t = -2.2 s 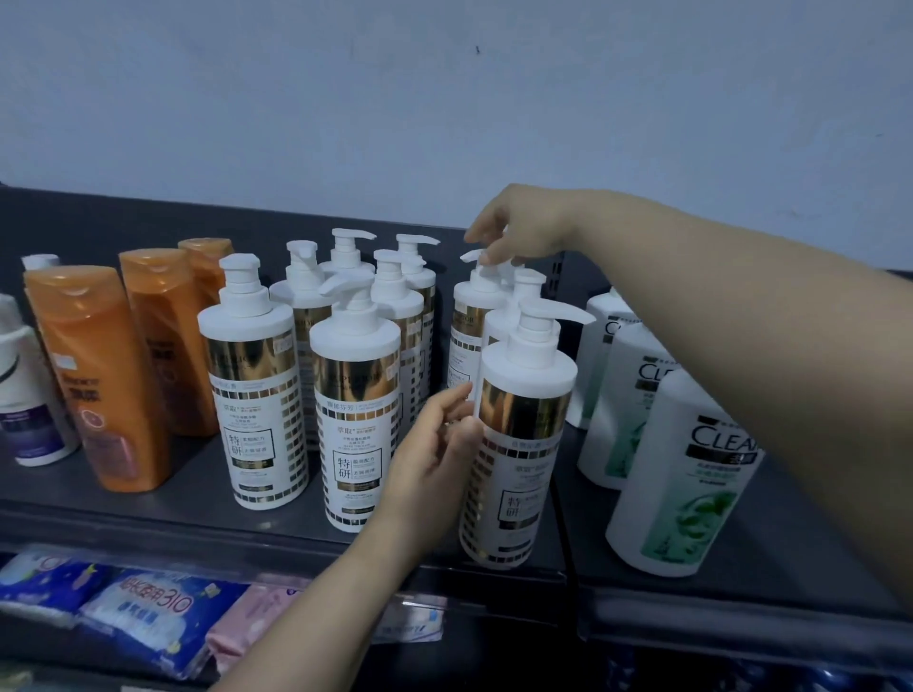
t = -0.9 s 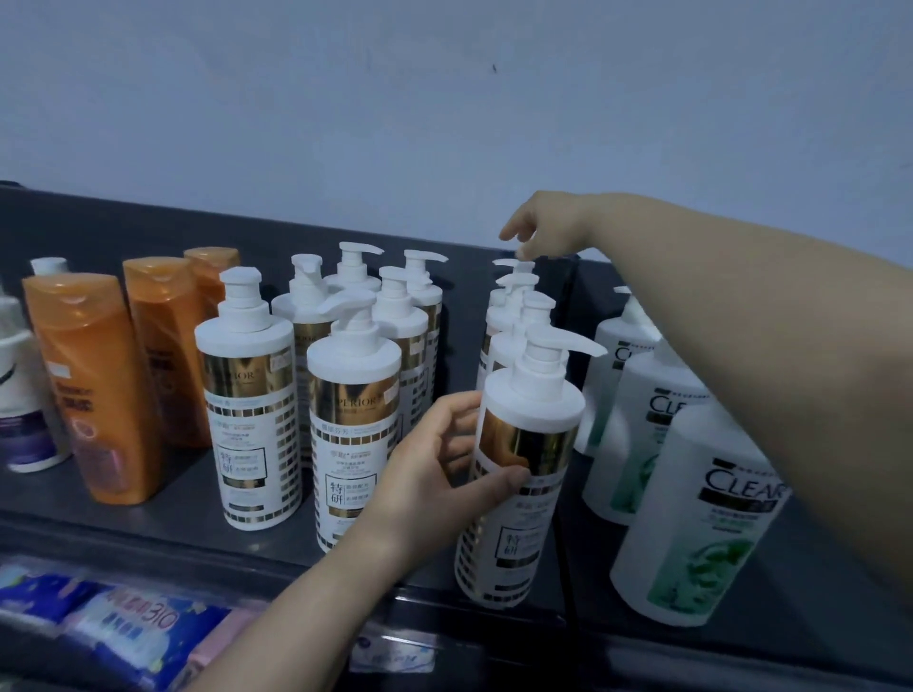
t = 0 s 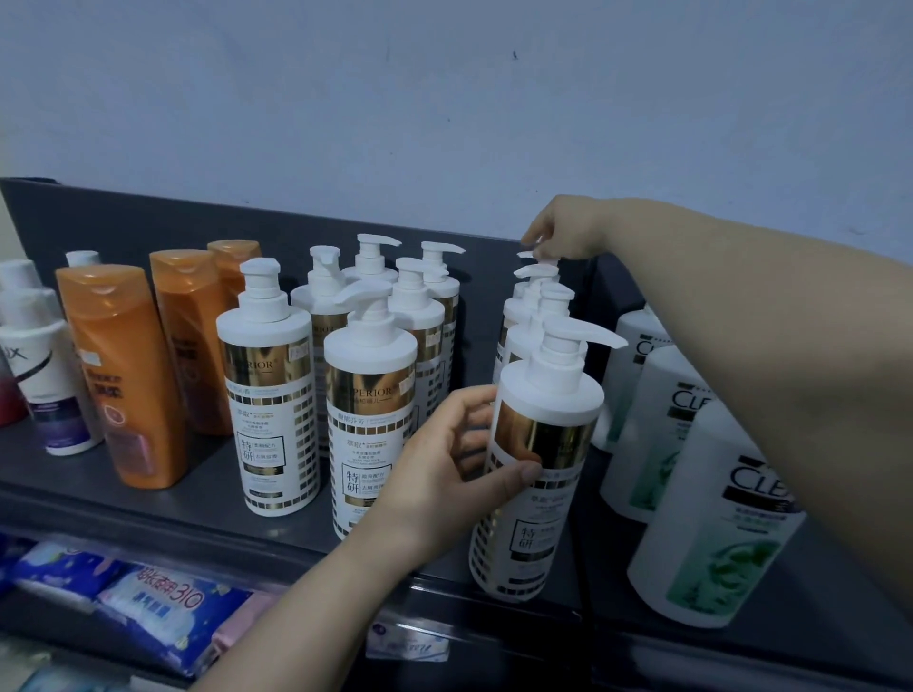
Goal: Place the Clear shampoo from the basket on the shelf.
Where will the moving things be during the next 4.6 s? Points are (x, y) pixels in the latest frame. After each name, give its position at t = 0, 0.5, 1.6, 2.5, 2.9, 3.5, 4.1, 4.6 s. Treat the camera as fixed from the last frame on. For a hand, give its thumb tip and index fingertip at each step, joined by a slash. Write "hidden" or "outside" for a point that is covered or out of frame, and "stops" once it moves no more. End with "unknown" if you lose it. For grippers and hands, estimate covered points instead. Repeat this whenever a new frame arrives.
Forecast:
white and gold pump bottle: (532, 471) (530, 470) (551, 487) stops
white and gold pump bottle: (519, 317) (523, 311) (445, 347) stops
white and gold pump bottle: (369, 417) (369, 417) (373, 422) (388, 424) (388, 422) (390, 427) (404, 433) (407, 436)
white and gold pump bottle: (424, 347) (424, 347) (424, 347) (424, 347) (424, 347) (424, 347) (419, 318) (390, 364)
white and gold pump bottle: (445, 317) (445, 317) (406, 293) (407, 304) (406, 304) (415, 305) stops
left hand: (539, 473)/(514, 396) (533, 473)/(517, 398) (386, 471)/(369, 399) (406, 464)/(388, 399) (402, 462)/(386, 399) (403, 471)/(388, 405) (419, 479)/(402, 420) (330, 436)/(298, 369)
right hand: (538, 251)/(524, 247) (541, 286)/(530, 281) (405, 278)/(393, 264) (418, 228)/(416, 213) (443, 257)/(434, 256) (416, 221)/(418, 222) (445, 281)/(442, 276) (359, 221)/(354, 191)

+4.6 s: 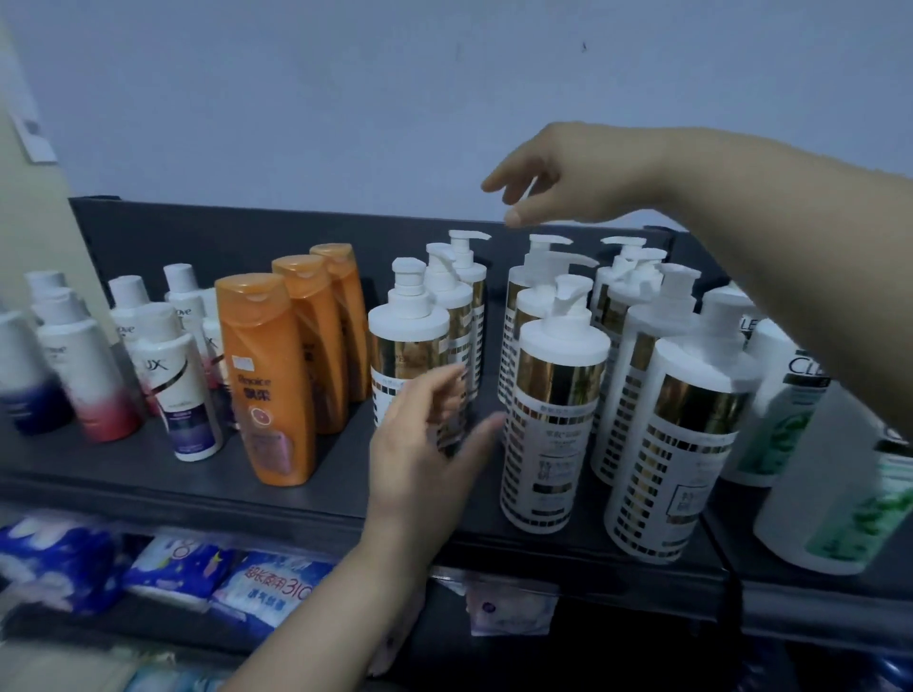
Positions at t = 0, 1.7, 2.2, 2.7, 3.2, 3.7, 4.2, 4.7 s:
white and gold pump bottle: (408, 364) (430, 400) (434, 401) (424, 393) stops
white and gold pump bottle: (452, 321) hidden (415, 329) stops
orange Rejoice bottle: (267, 382) (267, 382) (267, 382) (267, 382) (268, 382) (295, 382) (308, 387) (300, 385)
orange Rejoice bottle: (314, 342) (314, 342) (314, 342) (314, 342) (314, 342) (314, 342) (293, 326) (306, 322)
left hand: (508, 419)/(462, 359) (456, 459)/(426, 398) (454, 460)/(426, 390) (400, 431)/(372, 358) (261, 422)/(252, 367) (231, 346)/(233, 309) (308, 300)/(320, 263) (325, 299)/(340, 259)

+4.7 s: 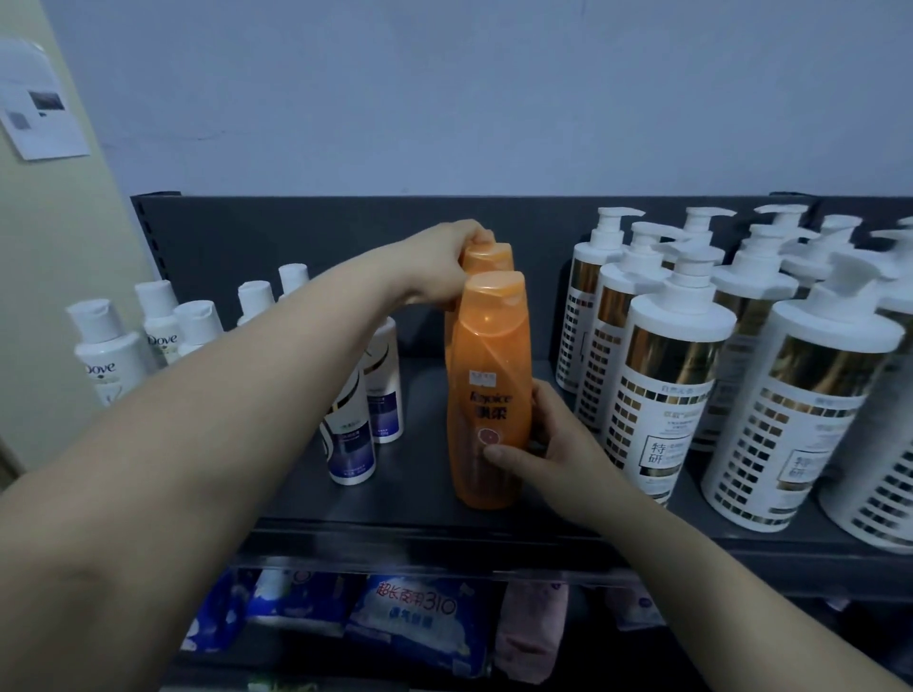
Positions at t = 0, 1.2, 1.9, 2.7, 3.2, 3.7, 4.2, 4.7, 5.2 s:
orange Rejoice bottle: (489, 392) (492, 389) (486, 421) stops
orange Rejoice bottle: (471, 321) (468, 377) stops
orange Rejoice bottle: (481, 240) (477, 259) (408, 346) stops
white and purple Lux bottle: (347, 414) (347, 414) (347, 414) (347, 401) (359, 400) (359, 409) stops
white and purple Lux bottle: (381, 378) (381, 378) (381, 378) (375, 363) (382, 347) (370, 316) stops
white and pink Dove bottle: (200, 325) (200, 325) (200, 325) (200, 325) (200, 325) (197, 379) (210, 385) (216, 392) (210, 395)
white and pink Dove bottle: (257, 300) (257, 300) (257, 300) (257, 300) (257, 300) (257, 300) (259, 362) (268, 351) (268, 351)
white and pink Dove bottle: (294, 280) (294, 280) (294, 280) (294, 280) (294, 280) (294, 280) (294, 280) (294, 280) (304, 329)
left hand: (502, 295)/(500, 248) (483, 275)/(489, 260) (336, 217)/(344, 179) (368, 438)/(347, 398) (380, 441)/(350, 394) (238, 396)/(170, 347) (248, 419)/(215, 385) (272, 426)/(207, 382) (255, 434)/(217, 392)
right hand: (484, 449)/(497, 384) (492, 458)/(505, 393) (476, 443)/(507, 350) (373, 310)/(360, 306) (372, 311)/(356, 303) (261, 287)/(242, 257) (255, 310)/(251, 310) (241, 261)/(231, 248) (303, 284)/(292, 287)

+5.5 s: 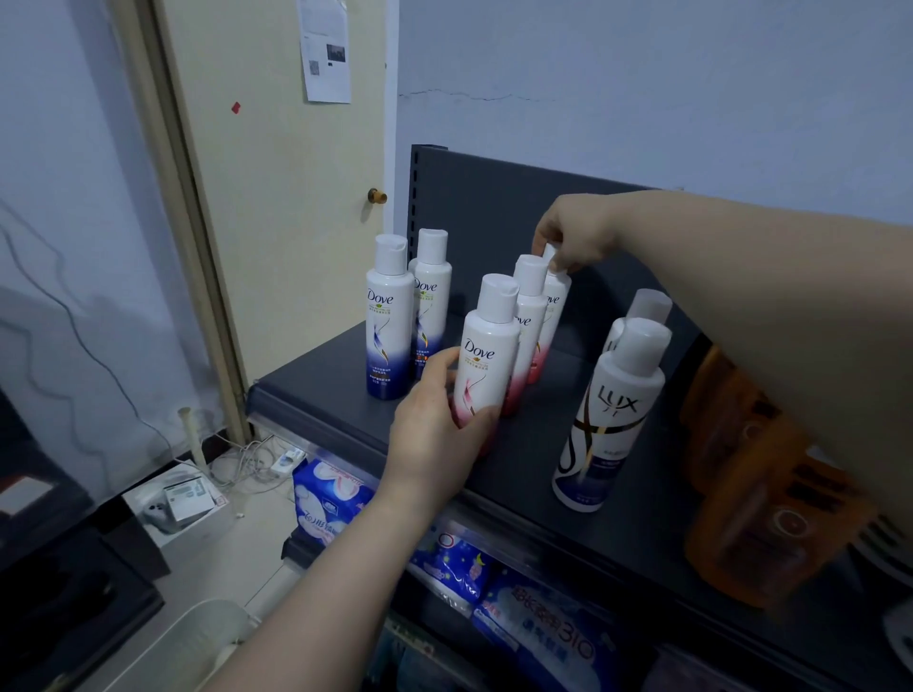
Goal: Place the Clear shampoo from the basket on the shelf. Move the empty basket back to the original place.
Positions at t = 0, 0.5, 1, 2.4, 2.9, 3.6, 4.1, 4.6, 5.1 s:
white and blue Dove bottle: (389, 317) (389, 317) (388, 311) (400, 335) (400, 335) hidden hidden hidden hidden
white and blue Dove bottle: (431, 297) (431, 297) (426, 301) (449, 302) (449, 302) hidden hidden hidden hidden
left hand: (494, 407)/(469, 351) (388, 340)/(337, 288) (398, 360)/(374, 323) (431, 302)/(386, 220) (729, 479)/(688, 352) outside unknown
right hand: (554, 264)/(542, 261) (495, 224)/(484, 197) (437, 243)/(419, 236) (511, 229)/(509, 153) outside unknown

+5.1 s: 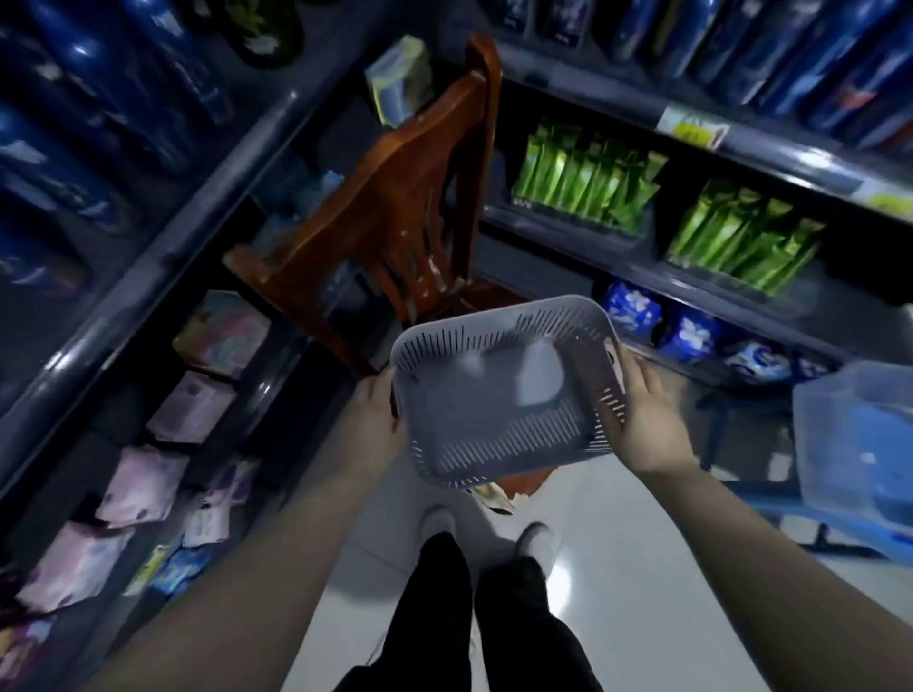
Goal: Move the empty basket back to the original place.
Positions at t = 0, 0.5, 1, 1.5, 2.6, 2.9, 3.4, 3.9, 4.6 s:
gray plastic basket: (509, 392) (502, 400) (502, 384) (534, 343) (825, 489) outside outside outside outside
left hand: (405, 410)/(393, 358) (417, 426)/(390, 373) (404, 393)/(398, 362) (416, 311)/(387, 267) outside outside outside unknown
right hand: (600, 402)/(622, 344) (610, 381)/(622, 339) (623, 354)/(630, 316) (726, 316)/(737, 269) outside outside unknown

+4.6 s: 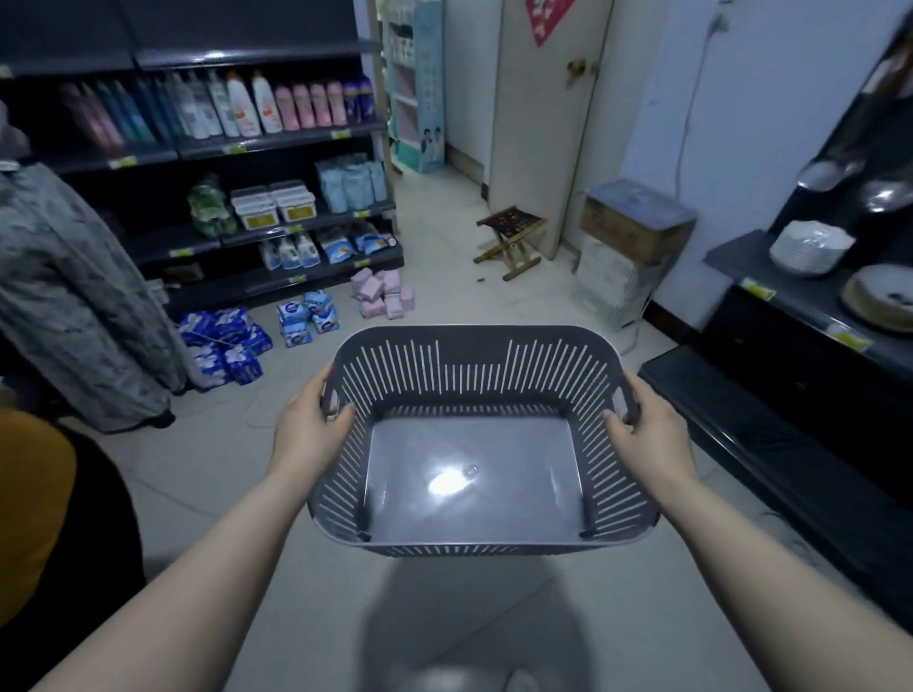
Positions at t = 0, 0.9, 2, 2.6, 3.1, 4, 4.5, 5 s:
gray plastic basket: (482, 442) (508, 263) (571, 173) (561, 151) (583, 145) (631, 134) (638, 145) (647, 151)
left hand: (351, 403)/(332, 358) (427, 230)/(420, 204) (514, 145)/(511, 127) (515, 129)/(517, 113) (545, 123)/(547, 109) (602, 113)/(609, 103) (618, 126)/(626, 118) (629, 128)/(632, 127)
right hand: (606, 409)/(619, 364) (596, 250)/(610, 219) (640, 168)/(653, 148) (620, 149)/(633, 132) (636, 147)/(649, 134) (676, 140)/(688, 129) (677, 155)/(692, 144) (687, 161)/(700, 152)

